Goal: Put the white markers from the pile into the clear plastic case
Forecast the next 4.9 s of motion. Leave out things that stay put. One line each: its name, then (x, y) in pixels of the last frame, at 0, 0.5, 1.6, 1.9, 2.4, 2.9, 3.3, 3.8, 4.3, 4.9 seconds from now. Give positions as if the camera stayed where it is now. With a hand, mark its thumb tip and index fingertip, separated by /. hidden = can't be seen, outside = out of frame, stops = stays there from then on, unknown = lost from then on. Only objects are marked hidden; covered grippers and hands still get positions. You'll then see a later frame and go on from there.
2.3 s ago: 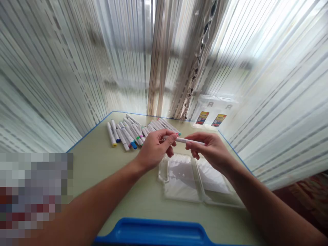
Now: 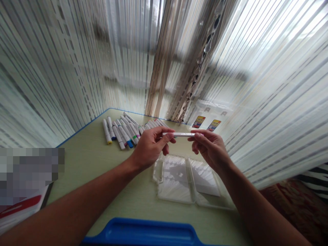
white marker with pink end: (179, 135) (181, 135) (182, 141) (182, 147) (180, 140) (181, 137) (181, 134) (185, 134) (187, 135) (188, 136)
left hand: (175, 135)/(175, 133) (172, 135)/(179, 133) (180, 144)/(177, 142) (184, 150)/(181, 149) (177, 138)/(177, 140) (173, 133)/(174, 136) (168, 130)/(174, 132) (174, 137)/(180, 133) (176, 135)/(182, 134) (179, 139)/(182, 135)
right hand: (195, 135)/(192, 132) (198, 133)/(193, 133) (189, 144)/(191, 143) (180, 151)/(183, 149) (190, 141)/(187, 139) (200, 137)/(190, 135) (201, 132)/(194, 131) (204, 132)/(198, 131) (205, 132)/(199, 131) (205, 133)/(200, 132)

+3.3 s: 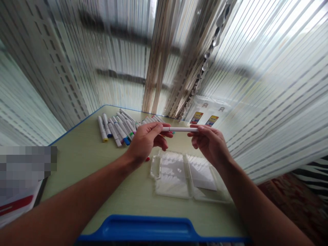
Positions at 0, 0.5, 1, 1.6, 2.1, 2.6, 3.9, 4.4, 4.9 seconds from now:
white marker with pink end: (179, 129) (183, 129) (184, 131) (186, 132) (184, 132) (182, 134) (180, 142) (176, 136) (176, 133)
left hand: (165, 126)/(171, 127) (172, 132)/(177, 128) (173, 131)/(179, 129) (177, 134)/(180, 131) (174, 132)/(175, 134) (175, 137)/(173, 136) (179, 144)/(179, 142) (174, 136)/(175, 136) (165, 129)/(169, 131)
right hand: (198, 127)/(191, 126) (201, 127)/(195, 126) (202, 127)/(197, 127) (202, 128)/(198, 127) (202, 128)/(196, 129) (197, 130)/(194, 131) (179, 145)/(181, 145) (187, 138)/(183, 135) (194, 135)/(186, 132)

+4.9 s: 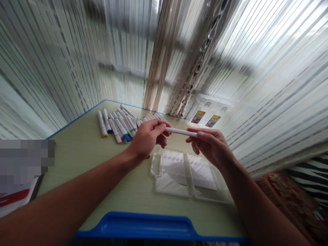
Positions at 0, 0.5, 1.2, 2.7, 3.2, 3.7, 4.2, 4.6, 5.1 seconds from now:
white marker with pink end: (178, 131) (179, 130) (182, 127) (183, 142) (180, 134) (180, 131) (182, 129) (185, 127) (189, 131)
left hand: (167, 127)/(171, 128) (165, 125)/(170, 127) (170, 124)/(176, 124) (183, 146)/(182, 144) (177, 134)/(177, 133) (173, 127)/(174, 131) (167, 124)/(172, 128) (172, 125)/(180, 124) (182, 136)/(190, 128)
right hand: (197, 134)/(189, 130) (197, 133)/(189, 130) (201, 126)/(196, 126) (180, 147)/(183, 145) (190, 136)/(187, 133) (199, 132)/(190, 129) (202, 129)/(192, 127) (205, 127)/(197, 125) (206, 126)/(200, 125)

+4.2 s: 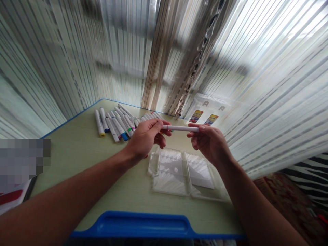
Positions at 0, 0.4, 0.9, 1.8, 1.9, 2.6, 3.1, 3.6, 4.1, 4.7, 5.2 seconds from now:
white marker with pink end: (179, 128) (183, 126) (187, 130) (184, 130) (184, 130) (182, 132) (180, 134) (179, 141) (178, 139) (177, 136) (175, 134)
left hand: (165, 123)/(170, 127) (169, 125)/(177, 123) (180, 135)/(187, 127) (172, 128)/(175, 130) (173, 129)/(175, 130) (174, 133)/(172, 134) (175, 137)/(174, 136) (179, 144)/(178, 142) (177, 140)/(177, 139) (175, 136)/(176, 136) (171, 132)/(172, 133)
right hand: (199, 128)/(190, 126) (202, 126)/(194, 124) (204, 125)/(197, 124) (202, 126)/(196, 126) (202, 126)/(195, 126) (199, 128)/(193, 128) (187, 136)/(186, 133) (176, 146)/(181, 145) (180, 141)/(181, 142) (182, 139)/(181, 139) (183, 139)/(180, 135)

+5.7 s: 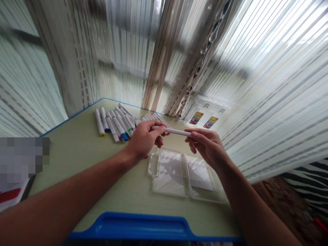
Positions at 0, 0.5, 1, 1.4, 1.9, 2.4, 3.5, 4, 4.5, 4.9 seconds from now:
white marker with pink end: (173, 131) (174, 129) (179, 127) (180, 128) (178, 132) (179, 139) (177, 135) (177, 130) (179, 127) (184, 127)
left hand: (167, 128)/(168, 129) (167, 127)/(167, 129) (164, 124)/(170, 125) (167, 126)/(172, 126) (172, 132)/(169, 133) (178, 141)/(172, 138) (174, 135)/(174, 134) (169, 127)/(170, 127) (165, 125)/(171, 124) (173, 129)/(178, 125)
right hand: (191, 134)/(185, 132) (190, 136)/(186, 130) (197, 129)/(193, 127) (198, 128)/(194, 128) (192, 132)/(191, 131) (179, 143)/(180, 141) (186, 135)/(183, 134) (195, 130)/(188, 128) (199, 127)/(193, 127) (202, 125)/(196, 125)

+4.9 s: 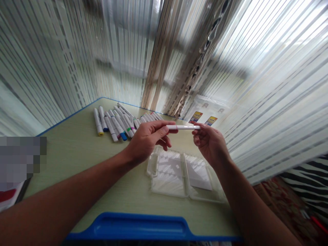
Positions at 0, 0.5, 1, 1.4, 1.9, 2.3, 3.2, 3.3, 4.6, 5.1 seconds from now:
white marker with pink end: (183, 127) (183, 131) (181, 134) (180, 137) (179, 142) (176, 133) (174, 132) (174, 137) (184, 148) (173, 168)
left hand: (172, 129)/(177, 125) (174, 132)/(177, 129) (175, 134)/(174, 136) (179, 139)/(175, 138) (181, 144)/(179, 144) (169, 129)/(171, 131) (162, 122)/(163, 126) (166, 126)/(166, 129) (160, 145)/(159, 145) (164, 151)/(161, 150)
right hand: (201, 125)/(195, 125) (195, 128)/(194, 131) (191, 131)/(191, 134) (183, 139)/(184, 138) (176, 145)/(178, 145) (186, 136)/(183, 135) (192, 132)/(182, 133) (188, 133)/(180, 135) (185, 136)/(183, 129) (173, 152)/(173, 145)

